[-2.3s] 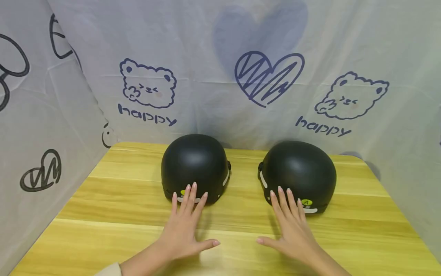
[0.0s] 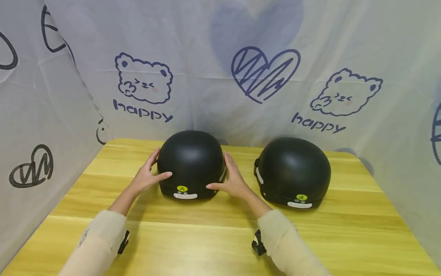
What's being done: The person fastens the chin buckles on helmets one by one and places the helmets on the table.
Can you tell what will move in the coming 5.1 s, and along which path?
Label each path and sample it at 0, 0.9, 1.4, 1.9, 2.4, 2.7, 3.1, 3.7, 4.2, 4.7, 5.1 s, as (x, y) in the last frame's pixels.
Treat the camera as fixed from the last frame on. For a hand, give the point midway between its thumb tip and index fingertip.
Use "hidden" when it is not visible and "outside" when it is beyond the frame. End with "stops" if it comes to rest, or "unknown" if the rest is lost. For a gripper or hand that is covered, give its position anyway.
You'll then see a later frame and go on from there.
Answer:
black helmet with chin strap: (192, 165) (190, 165) (190, 167) (191, 168) (192, 167) (193, 165) (194, 163) (194, 156) (194, 153) (195, 151) (196, 155)
left hand: (167, 158) (168, 162) (169, 164) (168, 163) (168, 159) (167, 158) (165, 156) (163, 154) (161, 149) (163, 145) (162, 144)
right hand: (215, 165) (213, 166) (213, 168) (214, 168) (218, 164) (220, 160) (223, 153) (226, 146) (226, 144) (230, 152) (230, 147)

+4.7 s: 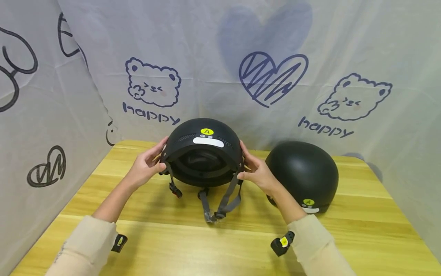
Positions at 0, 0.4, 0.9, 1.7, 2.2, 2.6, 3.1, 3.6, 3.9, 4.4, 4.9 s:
black helmet with chin strap: (203, 154) (203, 158) (202, 172) (200, 178) (200, 180) (200, 175) (200, 169) stops
left hand: (171, 148) (170, 147) (170, 151) (168, 154) (172, 152) (174, 147) (173, 147) (173, 145) (172, 143) (174, 136) (184, 138)
right hand: (237, 155) (237, 150) (236, 148) (236, 151) (234, 153) (236, 151) (236, 151) (238, 152) (237, 155) (238, 166) (226, 208)

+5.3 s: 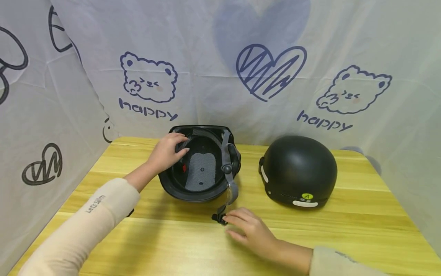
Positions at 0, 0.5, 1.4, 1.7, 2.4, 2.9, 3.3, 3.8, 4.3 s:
left hand: (189, 145) (195, 158) (185, 165) (185, 163) (193, 159) (192, 157) (187, 159) (184, 156) (186, 155)
right hand: (222, 219) (220, 226) (218, 219) (221, 220) (219, 219) (216, 209) (216, 195) (212, 181) (210, 167)

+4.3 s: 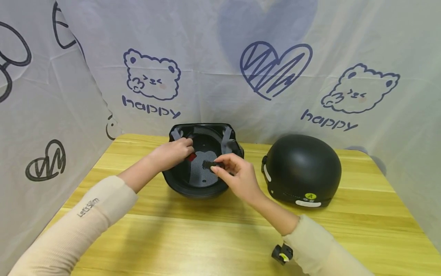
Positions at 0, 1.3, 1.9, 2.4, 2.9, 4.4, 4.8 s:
right hand: (213, 166) (208, 142) (207, 143) (207, 144) (205, 146) (209, 147) (209, 147)

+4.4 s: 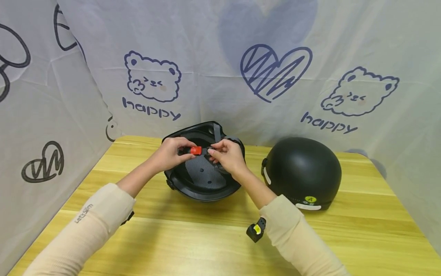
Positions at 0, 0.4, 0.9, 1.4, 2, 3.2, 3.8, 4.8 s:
left hand: (195, 152) (197, 152) (200, 152) (197, 153) (195, 153) (193, 143) (164, 147) (166, 145)
right hand: (209, 148) (209, 149) (208, 149) (206, 150) (214, 147) (231, 136) (235, 137) (236, 143)

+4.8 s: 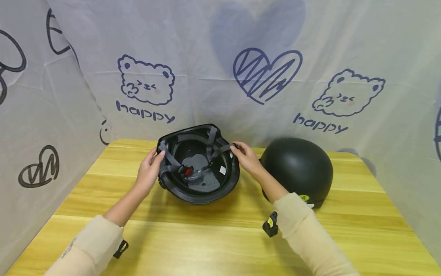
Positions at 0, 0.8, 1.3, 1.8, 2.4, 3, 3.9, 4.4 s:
left hand: (161, 147) (163, 141) (165, 139) (164, 139) (164, 143) (165, 142) (167, 141) (167, 138)
right hand: (230, 144) (233, 150) (233, 155) (235, 147) (229, 143) (228, 146) (230, 143) (231, 143)

